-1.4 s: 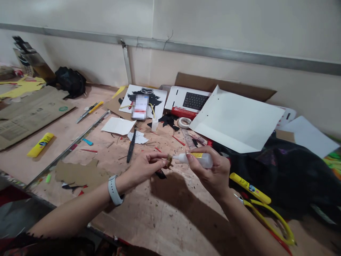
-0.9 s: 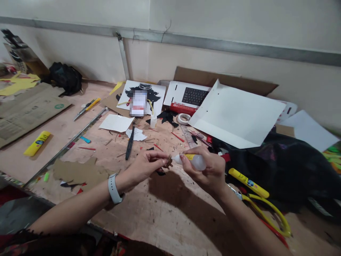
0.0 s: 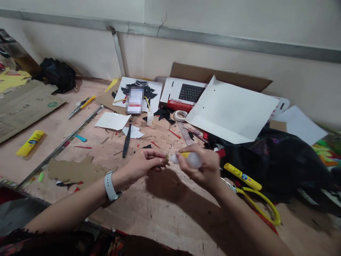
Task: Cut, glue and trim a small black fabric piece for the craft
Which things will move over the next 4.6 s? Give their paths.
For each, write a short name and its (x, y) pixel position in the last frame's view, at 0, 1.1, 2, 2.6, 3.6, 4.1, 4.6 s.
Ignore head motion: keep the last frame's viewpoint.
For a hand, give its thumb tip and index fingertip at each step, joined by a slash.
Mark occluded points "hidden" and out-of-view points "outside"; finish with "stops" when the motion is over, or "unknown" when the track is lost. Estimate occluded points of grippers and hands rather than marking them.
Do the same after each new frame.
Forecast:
translucent glue bottle with yellow label: (189, 159) (192, 159) (194, 149) (189, 134) (177, 134) stops
small brown cardboard cutout: (165, 160) (166, 163) (167, 168) (161, 153) (155, 141) (160, 146) (159, 148)
left hand: (166, 160)/(166, 158) (168, 163)/(166, 161) (170, 167)/(168, 165) (162, 151)/(162, 147) (156, 142)/(155, 135) (159, 147)/(157, 137) (153, 144)/(156, 136)
right hand: (180, 155)/(182, 155) (178, 156)/(180, 157) (187, 144)/(189, 146) (185, 139)/(181, 135) (180, 143)/(180, 142) (160, 152)/(158, 153) (160, 153)/(161, 157)

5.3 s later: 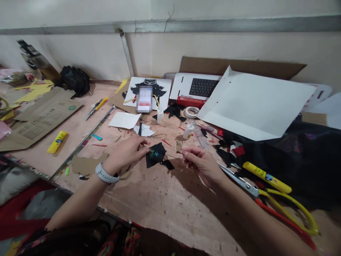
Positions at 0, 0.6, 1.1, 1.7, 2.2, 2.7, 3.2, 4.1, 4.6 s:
small brown cardboard cutout: (179, 146) (179, 147) (179, 148) (184, 146) (182, 147) (182, 147) (180, 150) (175, 157) hidden
black fabric piece with green print: (156, 154) (155, 152) (158, 156) (167, 163) (169, 171) (168, 166) (170, 164) (167, 174) (172, 165)
left hand: (151, 149)/(149, 146) (149, 146)/(149, 147) (160, 157)/(161, 145) (169, 156)/(171, 152) (170, 177)/(176, 153) (173, 170)/(175, 162) (173, 167)/(177, 152) (161, 167)/(172, 167) (169, 169)/(166, 163)
right hand: (182, 152)/(181, 154) (182, 152)/(182, 154) (181, 153)/(180, 155) (186, 151)/(187, 152) (185, 153)/(185, 154) (184, 154)/(184, 156) (178, 159)/(175, 160) (182, 166)/(177, 165) (179, 169)/(175, 173)

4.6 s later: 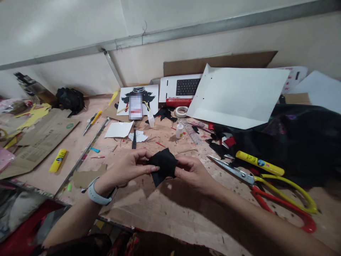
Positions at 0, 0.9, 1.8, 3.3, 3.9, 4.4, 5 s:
left hand: (159, 169)/(157, 164) (160, 166)/(161, 161) (162, 165)/(160, 165) (165, 162)/(162, 157) (165, 161)/(160, 162) (164, 160)/(157, 157) (164, 164)/(167, 162)
right hand: (169, 168)/(166, 173) (168, 168)/(165, 171) (166, 171)/(165, 175) (168, 174)/(169, 176) (166, 173)/(164, 175) (166, 174)/(162, 172) (173, 167)/(170, 164)

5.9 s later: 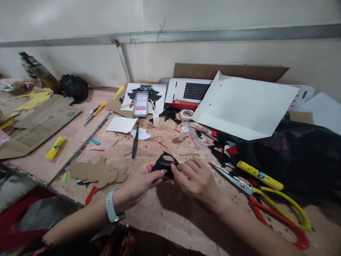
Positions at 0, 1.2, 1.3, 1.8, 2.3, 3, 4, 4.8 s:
small brown cardboard cutout: (168, 158) (174, 164) (173, 165) hidden hidden hidden hidden hidden
black fabric piece with green print: (166, 166) (169, 169) (168, 170) (168, 176) (167, 179) (167, 178) (167, 180) (166, 186)
left hand: (169, 171)/(170, 167) (173, 176)/(174, 165) (175, 177)/(173, 165) (154, 181)/(169, 178) (149, 180)/(164, 181) (154, 177)/(164, 175) (170, 179)/(170, 175) (167, 182)/(169, 183)
right hand: (176, 170)/(172, 168) (175, 167)/(172, 155) (174, 168)/(172, 156) (183, 178)/(174, 179) (182, 186)/(173, 185) (183, 177)/(177, 175) (172, 182)/(172, 188) (171, 187)/(172, 193)

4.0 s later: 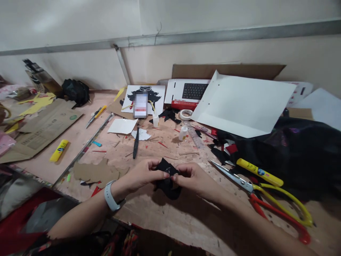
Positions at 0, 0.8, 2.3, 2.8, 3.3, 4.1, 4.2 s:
black fabric piece with green print: (167, 178) (166, 184) (173, 178) (172, 165) (169, 165) (167, 173) (168, 173)
left hand: (170, 177)/(170, 173) (168, 180)/(169, 181) (173, 183)/(167, 175) (166, 169)/(161, 150) (163, 156)/(165, 163) (170, 167)/(171, 171) (170, 167)/(170, 171)
right hand: (172, 180)/(172, 186) (171, 185)/(172, 190) (174, 163)/(176, 174) (180, 164)/(175, 164) (177, 177)/(170, 175) (173, 159)/(169, 167) (172, 162)/(172, 168)

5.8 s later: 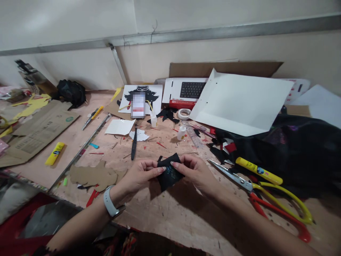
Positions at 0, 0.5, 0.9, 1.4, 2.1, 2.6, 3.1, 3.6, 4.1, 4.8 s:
black fabric piece with green print: (169, 173) (167, 172) (165, 174) (168, 172) (167, 171) (168, 170) (168, 172) (168, 176) (168, 176) (165, 183)
left hand: (167, 168)/(163, 172) (168, 170)/(170, 169) (165, 166)/(167, 171) (165, 167)/(168, 171) (167, 169)/(170, 175) (170, 176)/(171, 180) (171, 179)/(171, 179) (171, 179)/(173, 181) (164, 163)/(171, 163) (156, 158)/(175, 162)
right hand: (172, 163)/(175, 168) (171, 164)/(172, 171) (170, 167)/(170, 172) (170, 166)/(170, 169) (170, 165)/(169, 168) (171, 163)/(170, 168) (170, 166)/(168, 171) (173, 162)/(172, 174) (175, 157)/(179, 162) (158, 208)/(158, 159)

